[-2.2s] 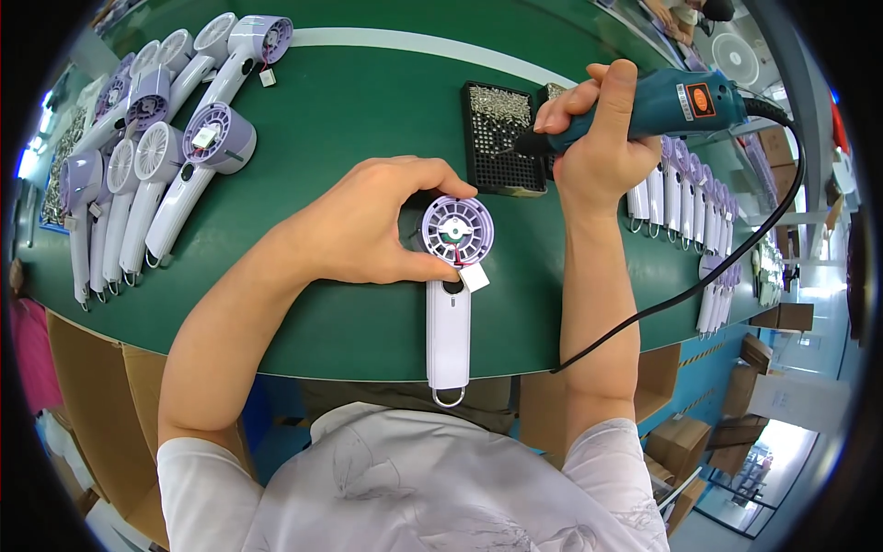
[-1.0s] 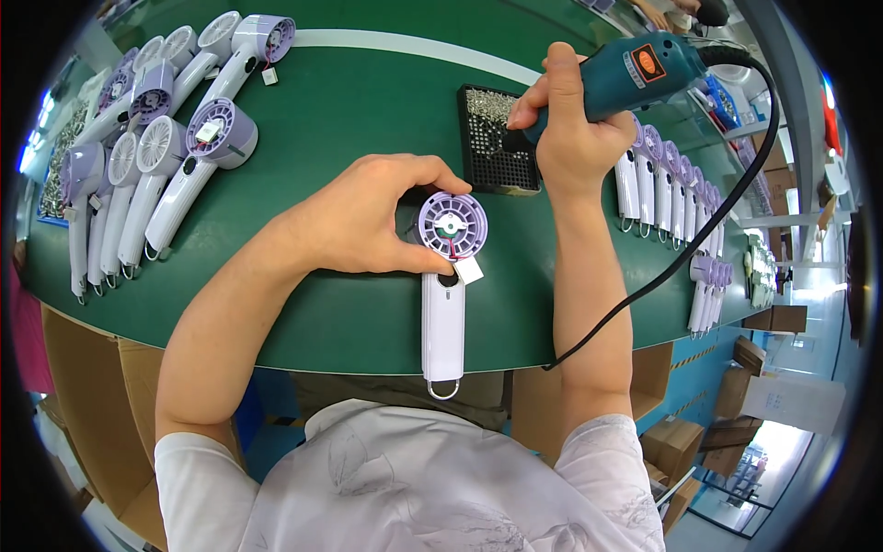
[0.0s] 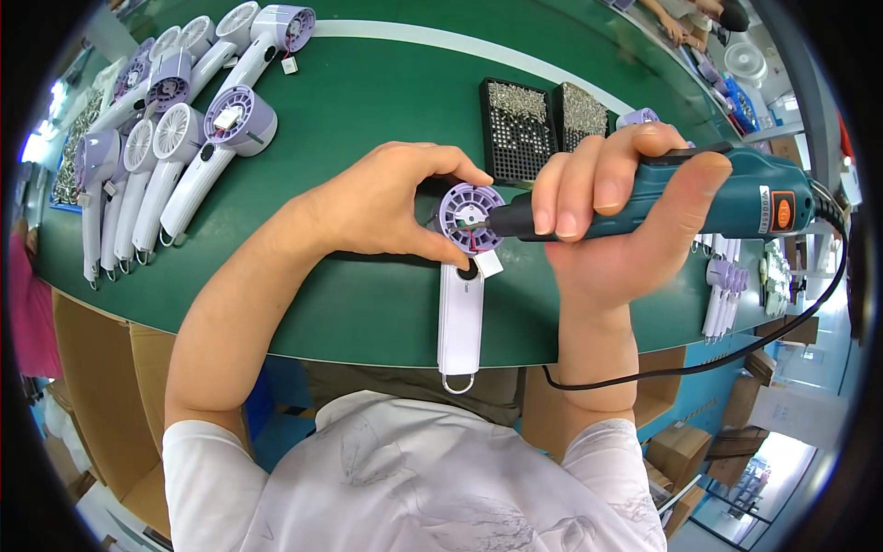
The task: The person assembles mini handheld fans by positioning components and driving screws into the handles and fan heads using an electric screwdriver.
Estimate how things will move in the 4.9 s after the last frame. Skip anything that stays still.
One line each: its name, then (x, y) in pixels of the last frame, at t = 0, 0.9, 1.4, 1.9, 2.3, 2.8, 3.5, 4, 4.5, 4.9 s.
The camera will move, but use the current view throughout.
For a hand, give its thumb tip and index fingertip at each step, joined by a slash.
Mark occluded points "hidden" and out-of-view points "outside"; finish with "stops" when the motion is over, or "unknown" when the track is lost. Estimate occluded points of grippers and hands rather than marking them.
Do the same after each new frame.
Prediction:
teal electric screwdriver: (655, 197) (644, 183) (636, 176) (628, 173) (667, 177) (665, 172) (559, 137) (522, 125) (718, 168) (697, 153)
right hand: (738, 181)/(654, 121) (716, 154)/(641, 123) (689, 138)/(631, 119) (678, 134)/(623, 120) (659, 146)/(598, 120) (466, 233)/(463, 175) (418, 168)/(444, 167) (405, 197)/(433, 174) (709, 124)/(687, 132) (691, 112)/(667, 115)

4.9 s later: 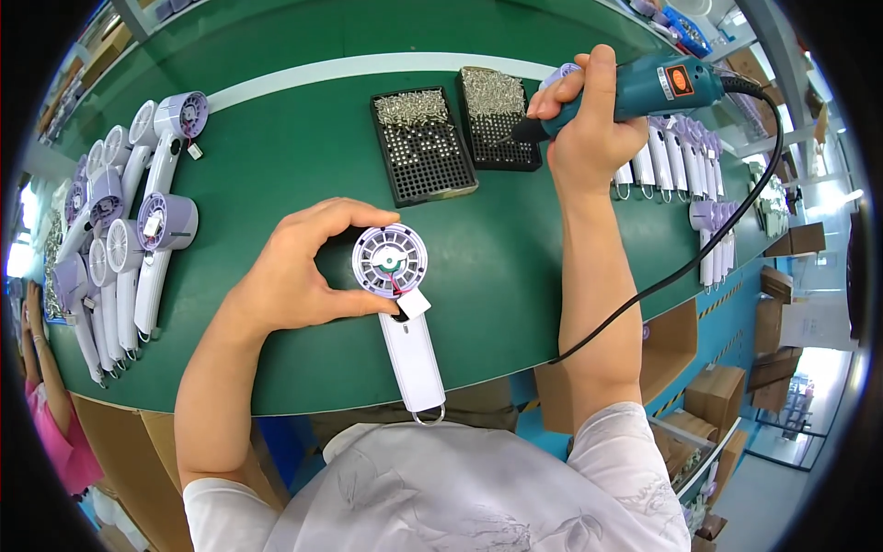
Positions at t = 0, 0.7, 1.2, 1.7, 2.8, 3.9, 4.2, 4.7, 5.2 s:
teal electric screwdriver: (624, 97) (603, 60) (639, 102) (606, 168) (586, 125) (523, 62) (516, 55) (614, 126) (587, 121)
left hand: (390, 310)/(392, 224) (391, 312)/(393, 224) (399, 309)/(398, 224) (408, 307)/(402, 225) (412, 308)/(401, 226) unknown
right hand: (599, 51)/(576, 65) (556, 32)/(547, 56) (644, 38)/(604, 43) (525, 101)/(490, 110) (594, 55)/(501, 61) (464, 32)/(461, 52) (455, 30)/(452, 48) (654, 56)/(568, 55) (581, 61)/(490, 77)

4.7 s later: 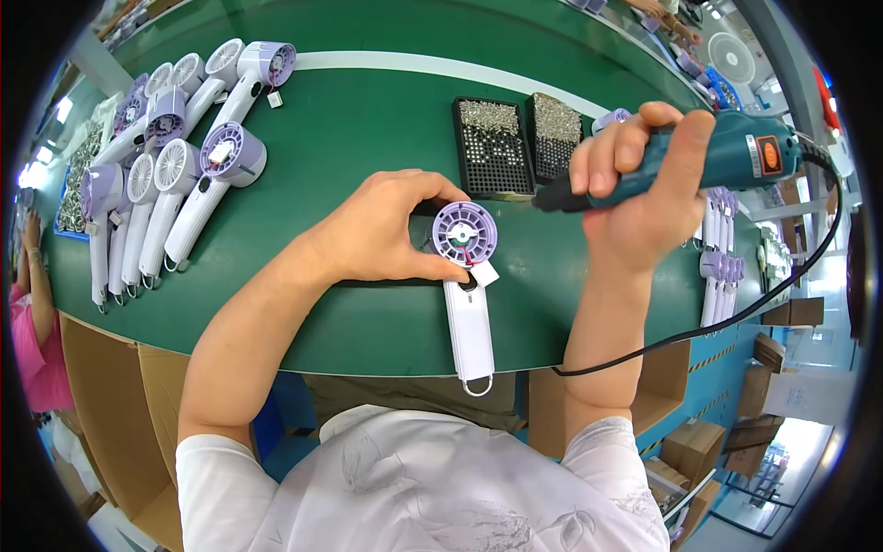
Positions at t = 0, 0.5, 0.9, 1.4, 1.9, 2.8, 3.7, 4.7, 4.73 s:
teal electric screwdriver: (669, 163) (655, 155) (628, 191) (574, 158) (613, 250) (633, 321) (708, 315) (580, 283) (573, 287)
white and purple handheld fan: (466, 293) (467, 292) (473, 294) (452, 280) (429, 236) (600, 273) (700, 280) (702, 287) (702, 287)
white and purple handheld fan: (207, 190) (207, 190) (207, 190) (207, 190) (207, 190) (207, 190) (207, 190) (313, 151) (320, 145)
left hand: (458, 276)/(463, 204) (459, 276)/(464, 206) (465, 278)/(469, 211) (447, 268)/(454, 204) (444, 240)/(460, 181) (442, 221)/(442, 178) (436, 319)/(434, 301) (322, 162)/(343, 149) (337, 157)/(352, 141)
right hand: (703, 121)/(648, 108) (660, 116)/(595, 109) (538, 180)/(538, 179) (495, 162)/(490, 172) (803, 214)/(730, 234) (621, 338)/(641, 320) (697, 315)/(707, 319) (486, 243)/(510, 214) (476, 250)/(506, 214)

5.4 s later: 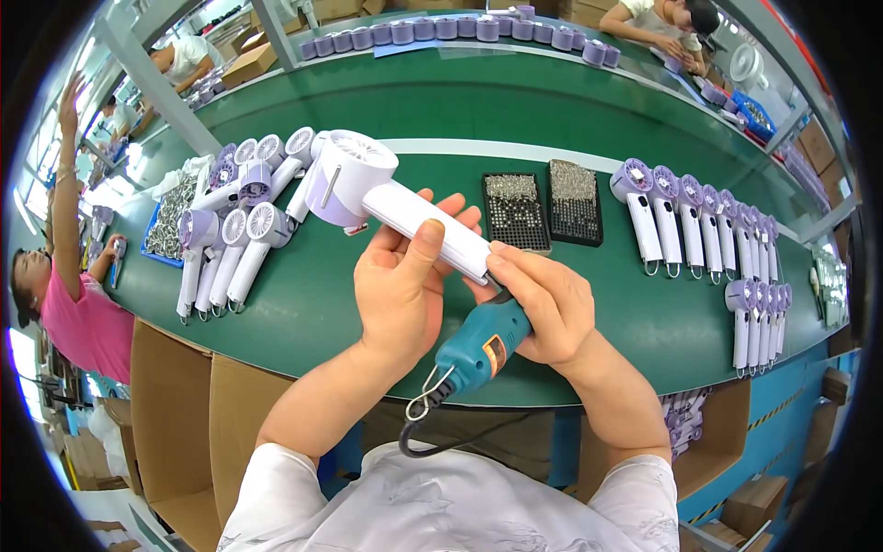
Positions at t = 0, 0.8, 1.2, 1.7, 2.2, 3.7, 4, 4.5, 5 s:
teal electric screwdriver: (490, 335) (473, 338) (474, 327) (646, 145) (596, 165) (581, 165) (578, 214) (522, 239) (508, 253)
white and purple handheld fan: (400, 210) (408, 209) (419, 188) (442, 220) (446, 229) stops
left hand: (432, 221)/(427, 195) (447, 239)/(461, 234) (449, 223)/(464, 221) (459, 254)/(463, 251) (464, 263)/(463, 262) stops
right hand: (491, 287)/(499, 255) (486, 293)/(476, 283) (483, 288)/(478, 277) (622, 110)/(609, 122) (572, 129)/(568, 138) (544, 139)/(546, 143) (611, 175)/(566, 159) (552, 253)/(499, 207) (483, 265)/(494, 228)

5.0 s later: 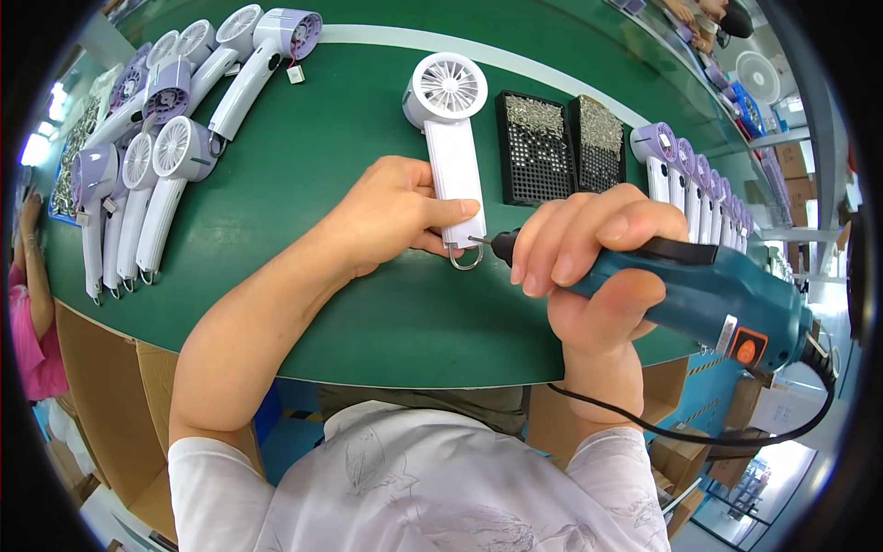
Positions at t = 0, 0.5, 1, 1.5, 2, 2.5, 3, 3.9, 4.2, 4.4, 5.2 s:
teal electric screwdriver: (662, 286) (666, 275) (692, 194) (512, 166) (510, 171) (500, 147) (511, 149) (705, 153) (680, 135) (676, 132) (649, 99)
white and purple handheld fan: (453, 155) (455, 147) (420, 163) (414, 263) (447, 277) (422, 269) (429, 262) (476, 278) stops
left hand: (474, 203)/(469, 206) (476, 196)/(470, 199) (399, 231)/(389, 196) (391, 318)/(391, 283) (428, 256)/(441, 153) (411, 239)/(430, 159) (415, 237)/(437, 145) (468, 261)/(493, 182) (473, 264)/(501, 187) unknown
right hand: (627, 296)/(621, 220) (555, 252)/(563, 222) (663, 149)/(645, 150) (470, 194)/(485, 197) (465, 194)/(485, 205) (464, 179)/(497, 204) (464, 193)/(499, 211) (707, 115)/(669, 104) (675, 94)/(639, 86) (669, 91)/(634, 83) (596, 61)/(584, 77)

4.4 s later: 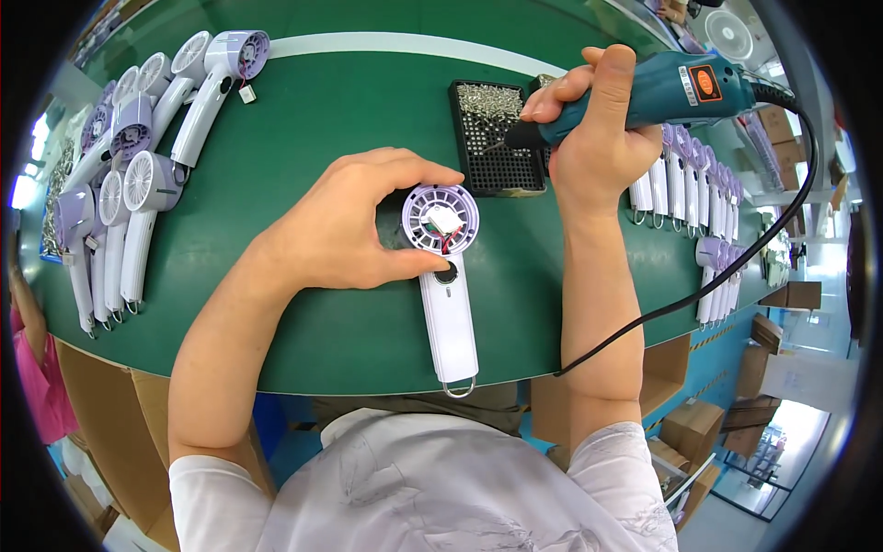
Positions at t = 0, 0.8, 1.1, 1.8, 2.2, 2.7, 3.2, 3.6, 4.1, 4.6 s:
teal electric screwdriver: (637, 98) (600, 65) (619, 76) (658, 164) (642, 156) (539, 120) (738, 158) (691, 129) (688, 129) (675, 110)
right hand: (622, 53)/(585, 52) (532, 33)/(527, 53) (570, 32)/(553, 48) (718, 146)/(571, 65) (610, 130)/(510, 88) (375, 176)/(398, 155) (728, 116)/(692, 93) (679, 89)/(654, 95) (678, 91)/(647, 100) (642, 73)/(629, 86)

